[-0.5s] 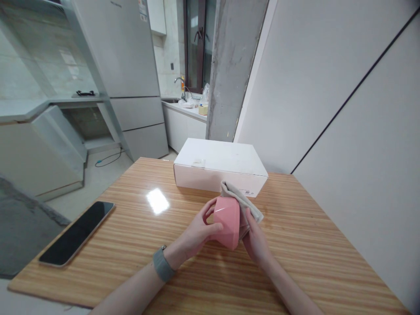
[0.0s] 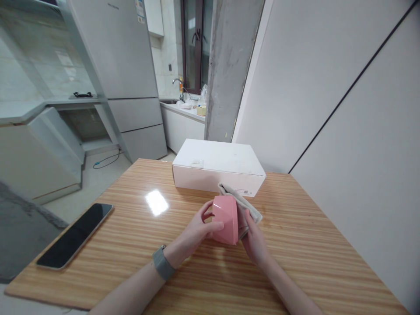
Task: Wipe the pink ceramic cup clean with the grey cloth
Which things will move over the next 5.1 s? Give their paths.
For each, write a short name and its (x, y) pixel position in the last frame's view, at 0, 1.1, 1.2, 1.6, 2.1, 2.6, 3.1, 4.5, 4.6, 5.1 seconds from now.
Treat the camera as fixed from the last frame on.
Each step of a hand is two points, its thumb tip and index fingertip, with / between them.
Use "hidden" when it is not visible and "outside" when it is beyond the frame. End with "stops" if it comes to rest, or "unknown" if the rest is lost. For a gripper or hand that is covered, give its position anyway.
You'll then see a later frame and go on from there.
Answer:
left hand: (224, 225)/(221, 202) (226, 227)/(219, 202) (224, 223)/(220, 204) (224, 221)/(217, 199) (230, 235)/(217, 198) (220, 215)/(214, 199) (232, 236)/(216, 196) (224, 219)/(212, 197) (220, 212)/(215, 199) (232, 235)/(212, 192)
right hand: (245, 206)/(231, 199) (245, 208)/(233, 197) (243, 210)/(233, 197) (242, 208)/(232, 194) (246, 204)/(234, 194) (243, 208)/(232, 196) (246, 206)/(233, 197) (240, 213)/(230, 200) (238, 216)/(227, 203) (248, 209)/(233, 196)

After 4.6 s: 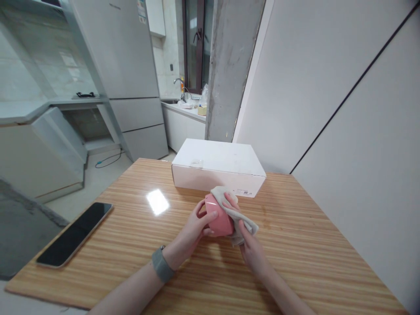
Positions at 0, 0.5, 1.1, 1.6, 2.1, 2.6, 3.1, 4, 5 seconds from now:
left hand: (218, 213)/(214, 199) (230, 236)/(211, 192) (220, 216)/(217, 202) (229, 233)/(218, 198) (224, 225)/(216, 200) (221, 218)/(220, 199) (227, 232)/(217, 202) stops
right hand: (236, 216)/(226, 204) (246, 209)/(232, 196) (239, 213)/(228, 201) (245, 207)/(231, 196) (241, 211)/(232, 196) (237, 218)/(229, 201) (243, 208)/(231, 196) (242, 210)/(231, 195) unknown

